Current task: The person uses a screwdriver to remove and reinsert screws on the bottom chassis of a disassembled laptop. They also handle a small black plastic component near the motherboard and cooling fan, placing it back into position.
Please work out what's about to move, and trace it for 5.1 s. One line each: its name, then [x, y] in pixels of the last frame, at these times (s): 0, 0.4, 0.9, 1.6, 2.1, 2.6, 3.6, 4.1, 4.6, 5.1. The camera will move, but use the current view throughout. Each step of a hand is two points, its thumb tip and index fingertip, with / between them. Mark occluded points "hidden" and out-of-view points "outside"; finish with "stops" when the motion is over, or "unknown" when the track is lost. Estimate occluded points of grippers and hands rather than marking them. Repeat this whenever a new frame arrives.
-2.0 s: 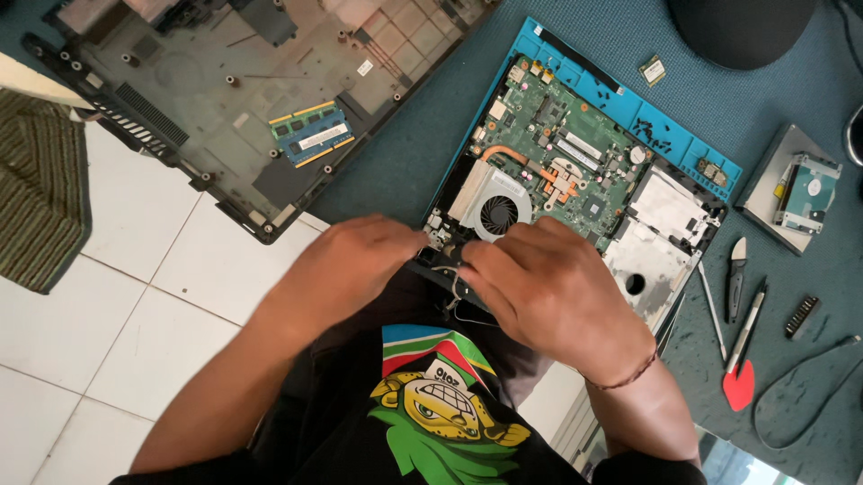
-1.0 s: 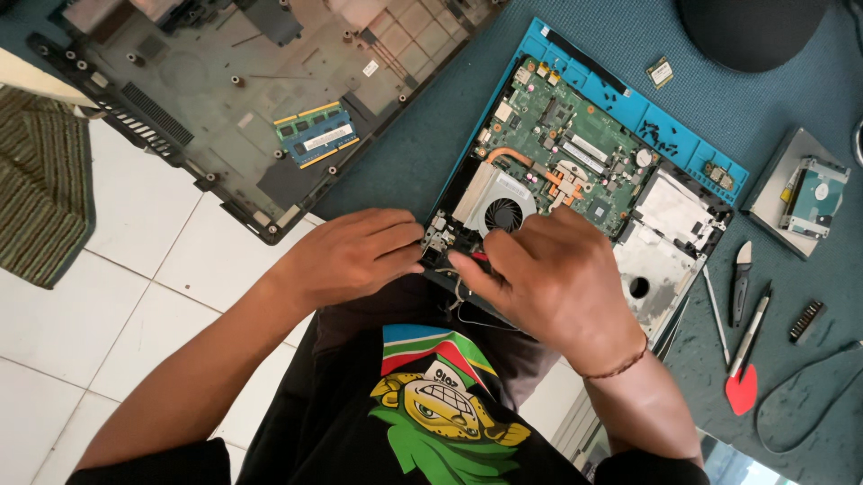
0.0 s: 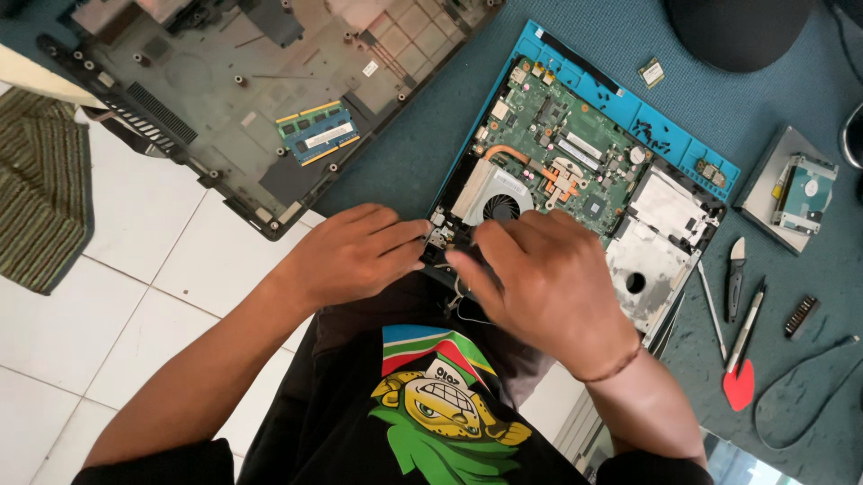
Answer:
left hand: [423, 256]/[414, 249] [438, 264]/[424, 243] [436, 267]/[426, 241] [436, 267]/[425, 245] [438, 268]/[426, 241] [438, 269]/[426, 241] [436, 262]/[425, 247] stops
right hand: [448, 254]/[498, 264] [457, 255]/[495, 263] [455, 260]/[468, 263] [460, 267]/[470, 261] [454, 260]/[480, 269] [467, 277]/[461, 246] [449, 254]/[512, 252] [444, 262]/[496, 258] [453, 265]/[490, 270] [451, 265]/[487, 265]

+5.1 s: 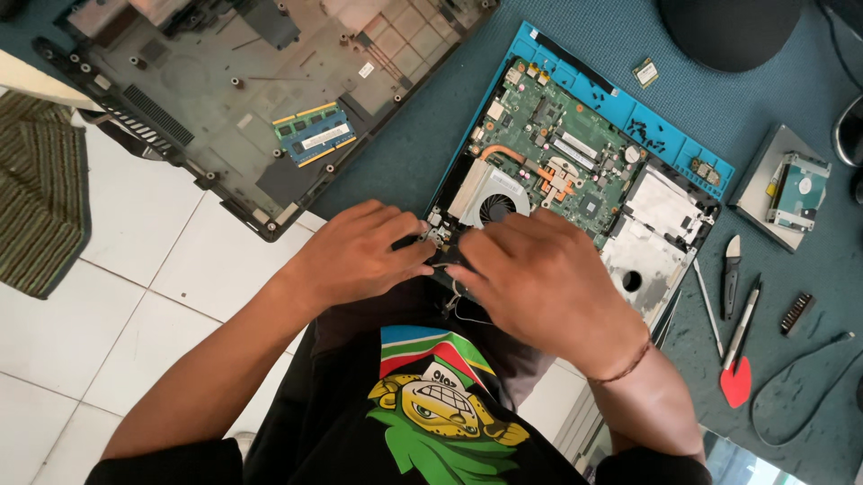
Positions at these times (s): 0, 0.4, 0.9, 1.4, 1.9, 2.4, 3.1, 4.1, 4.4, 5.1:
black and red screwdriver: [453, 248] [541, 243] [540, 268] [593, 293] [627, 294] [636, 282] [634, 282] [646, 280] [597, 290] [560, 264]
tiny black screw: hidden hidden hidden hidden hidden hidden hidden [587, 242] [534, 262] [479, 243]
left hand: [433, 263]/[428, 246] [431, 255]/[430, 251] [480, 265]/[476, 248] [523, 276]/[527, 254] [572, 158]/[565, 164] [578, 110]/[572, 111] [606, 94]/[585, 96] [583, 241]/[587, 239] [528, 257]/[535, 258] [470, 239]/[477, 239]
right hand: [447, 264]/[483, 264] [546, 254]/[551, 243] [550, 280]/[560, 277] [595, 287]/[601, 290] [640, 288]/[644, 295] [653, 279]/[655, 285] [647, 280]/[652, 285] [661, 290]/[669, 288] [605, 295]/[620, 296] [560, 261]/[567, 254]

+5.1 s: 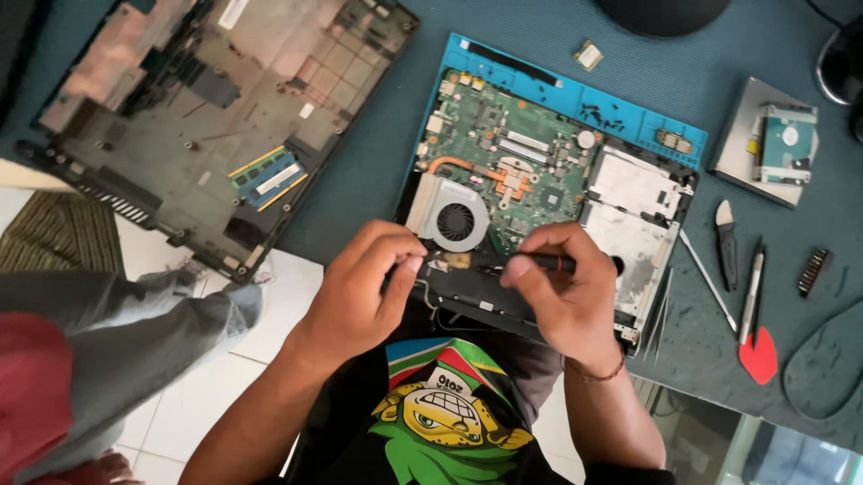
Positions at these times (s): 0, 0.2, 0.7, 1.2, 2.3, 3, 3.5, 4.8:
black and red screwdriver: [519, 263] [484, 253] [504, 242] [499, 233] [432, 242] [406, 251] hidden hidden
tiny black screw: [426, 256] [407, 252] [421, 247] hidden hidden hidden hidden hidden
left hand: [416, 254]/[425, 252] [398, 246]/[406, 246] [413, 248]/[425, 242] [397, 239]/[412, 227] [385, 260]/[392, 214] stops
right hand: [518, 260]/[525, 251] [483, 256]/[499, 245] [511, 239]/[534, 218] [499, 240]/[534, 212] [430, 252]/[420, 198] [412, 266]/[386, 225] [403, 268]/[351, 247] [404, 271]/[383, 250]

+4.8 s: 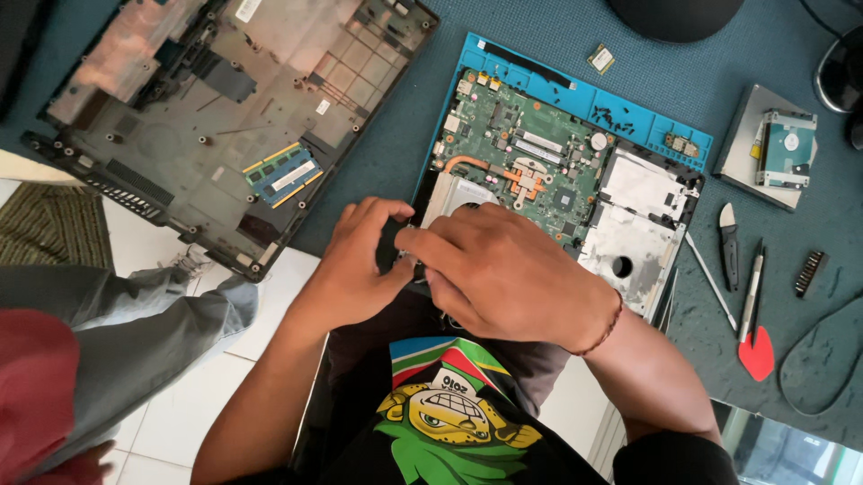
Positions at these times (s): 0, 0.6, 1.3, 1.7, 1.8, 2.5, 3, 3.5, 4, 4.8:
right hand: [427, 269]/[406, 248] [423, 262]/[427, 256] [396, 268]/[436, 256] [399, 272]/[421, 252] [432, 275]/[413, 253] [419, 259]/[426, 250] [422, 265]/[430, 254] [409, 272]/[429, 256] [400, 256]/[443, 252] [420, 267]/[440, 252]

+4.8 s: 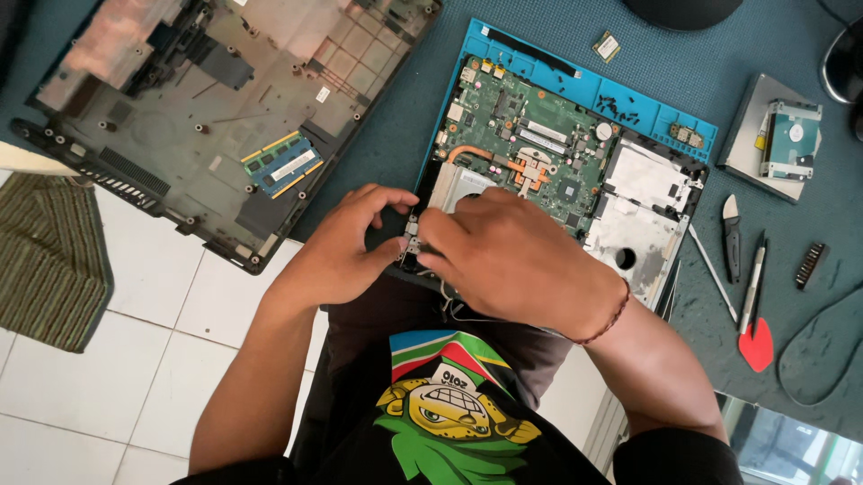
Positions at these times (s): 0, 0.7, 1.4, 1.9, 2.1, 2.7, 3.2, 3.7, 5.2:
black and red screwdriver: hidden hidden hidden [426, 246] [460, 246] [564, 263] [597, 279] [628, 259] [628, 235]
left hand: [397, 243]/[417, 203] [401, 243]/[418, 203] [400, 244]/[418, 206] [401, 242]/[417, 206] [406, 242]/[417, 206] [414, 248]/[414, 202] [454, 233]/[461, 217] [523, 149]/[529, 144] [511, 82]/[533, 90]
right hand: [422, 258]/[443, 243] [437, 260]/[444, 243] [429, 263]/[437, 247] [424, 260]/[445, 240] [454, 259]/[462, 240] [572, 258]/[577, 247] [616, 277]/[618, 272] [646, 258]/[648, 256] [647, 233]/[645, 233]

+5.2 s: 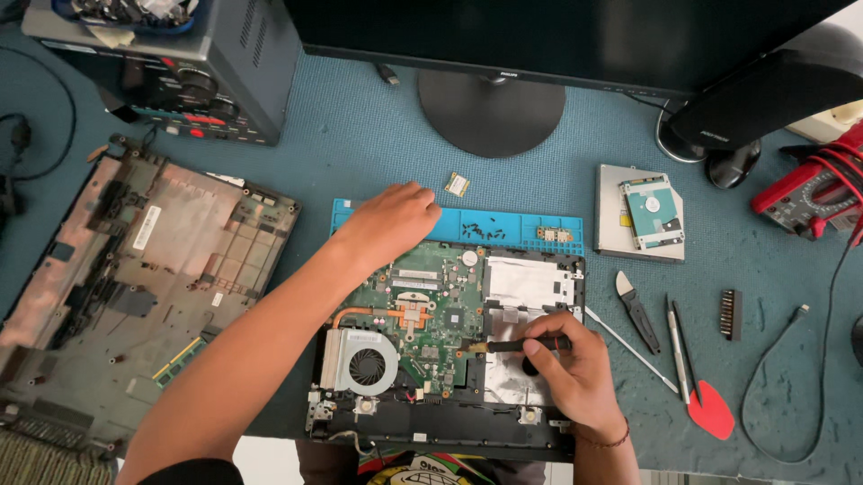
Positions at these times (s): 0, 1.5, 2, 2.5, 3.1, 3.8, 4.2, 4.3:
black and red screwdriver: [514, 346] [563, 436] [572, 446] [570, 440] [668, 473] [649, 461] [646, 454] [642, 451]
left hand: [394, 223]/[413, 226] [476, 422]/[480, 416] [484, 420]/[491, 418] [486, 416]/[497, 412] [540, 440]/[541, 440] [537, 455]/[562, 434] [530, 452]/[565, 432] [531, 451]/[566, 433]
right hand: [529, 341]/[530, 339] [589, 440]/[593, 434] [594, 450]/[597, 451] [593, 440]/[594, 438] [671, 476]/[708, 480] [651, 463]/[663, 438] [650, 458]/[662, 433] [646, 457]/[660, 430]

